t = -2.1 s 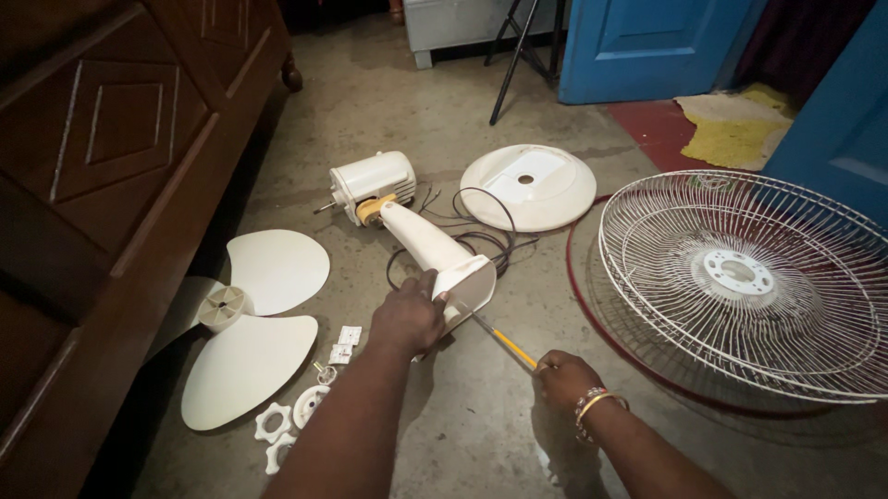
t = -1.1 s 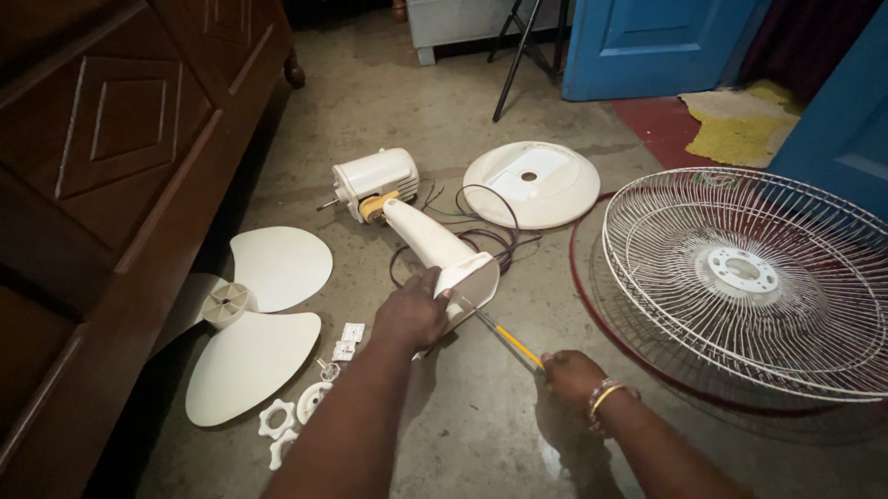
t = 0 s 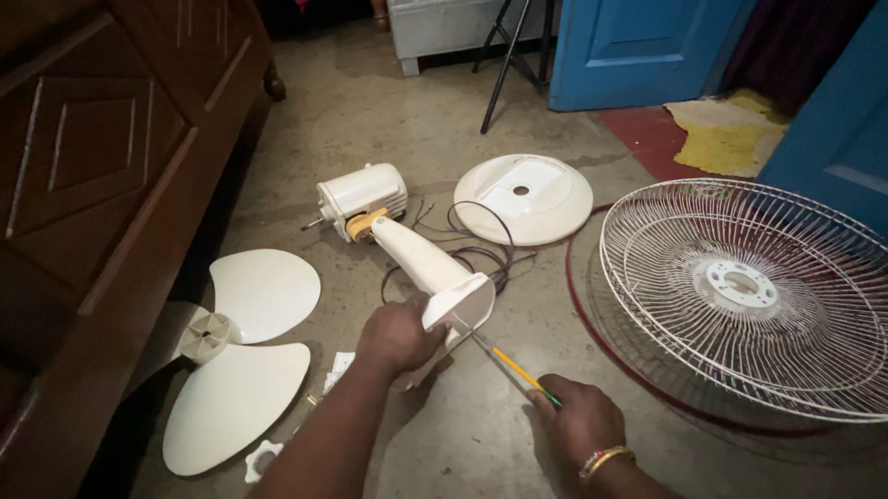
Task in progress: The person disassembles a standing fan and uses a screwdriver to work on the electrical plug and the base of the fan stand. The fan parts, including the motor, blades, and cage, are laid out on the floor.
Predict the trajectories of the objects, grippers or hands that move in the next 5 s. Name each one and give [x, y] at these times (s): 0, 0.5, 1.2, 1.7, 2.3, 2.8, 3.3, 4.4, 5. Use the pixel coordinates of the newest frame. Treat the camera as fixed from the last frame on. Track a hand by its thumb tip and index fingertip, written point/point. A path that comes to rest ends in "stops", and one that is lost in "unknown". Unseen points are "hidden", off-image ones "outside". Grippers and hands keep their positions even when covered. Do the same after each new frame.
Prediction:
right hand: [534, 395]/[540, 396] [542, 392]/[556, 393] [542, 383]/[557, 399] [538, 385]/[556, 394] [540, 379]/[554, 394] [538, 378]/[551, 396] [534, 397]/[550, 397] [536, 383]/[554, 397] [541, 382]/[559, 388]

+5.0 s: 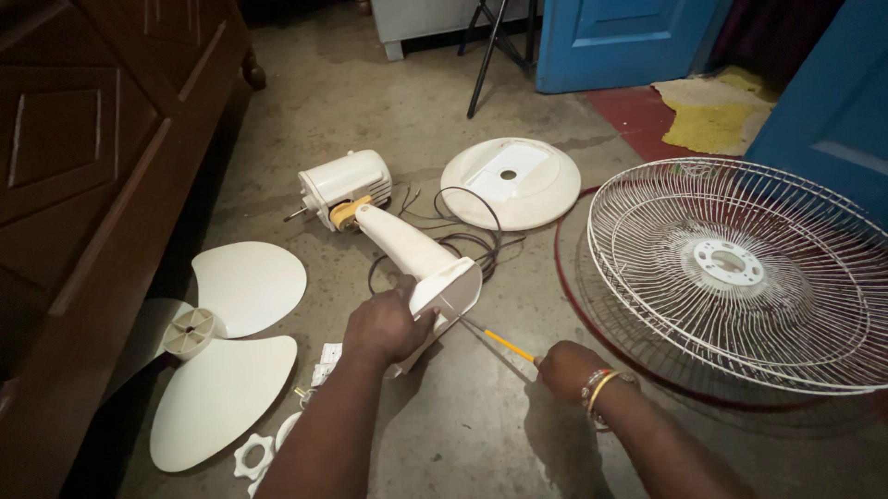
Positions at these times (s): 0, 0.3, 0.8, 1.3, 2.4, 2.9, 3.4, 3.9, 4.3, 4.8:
yellow-shafted screwdriver with green handle: [512, 348] [512, 343] [514, 344] [514, 344] [515, 347] [540, 326] [535, 289] stops
left hand: [435, 312]/[411, 290] [432, 312]/[410, 291] [432, 313]/[410, 293] [433, 312]/[411, 290] [434, 313]/[410, 291] [430, 313]/[407, 290] [442, 319]/[442, 307] [469, 332]/[461, 327] stops
right hand: [531, 366]/[549, 371] [539, 361]/[552, 365] [535, 368]/[553, 366] [540, 364]/[552, 361] [537, 374]/[553, 359] [558, 343]/[572, 355] [550, 308]/[564, 311] stops

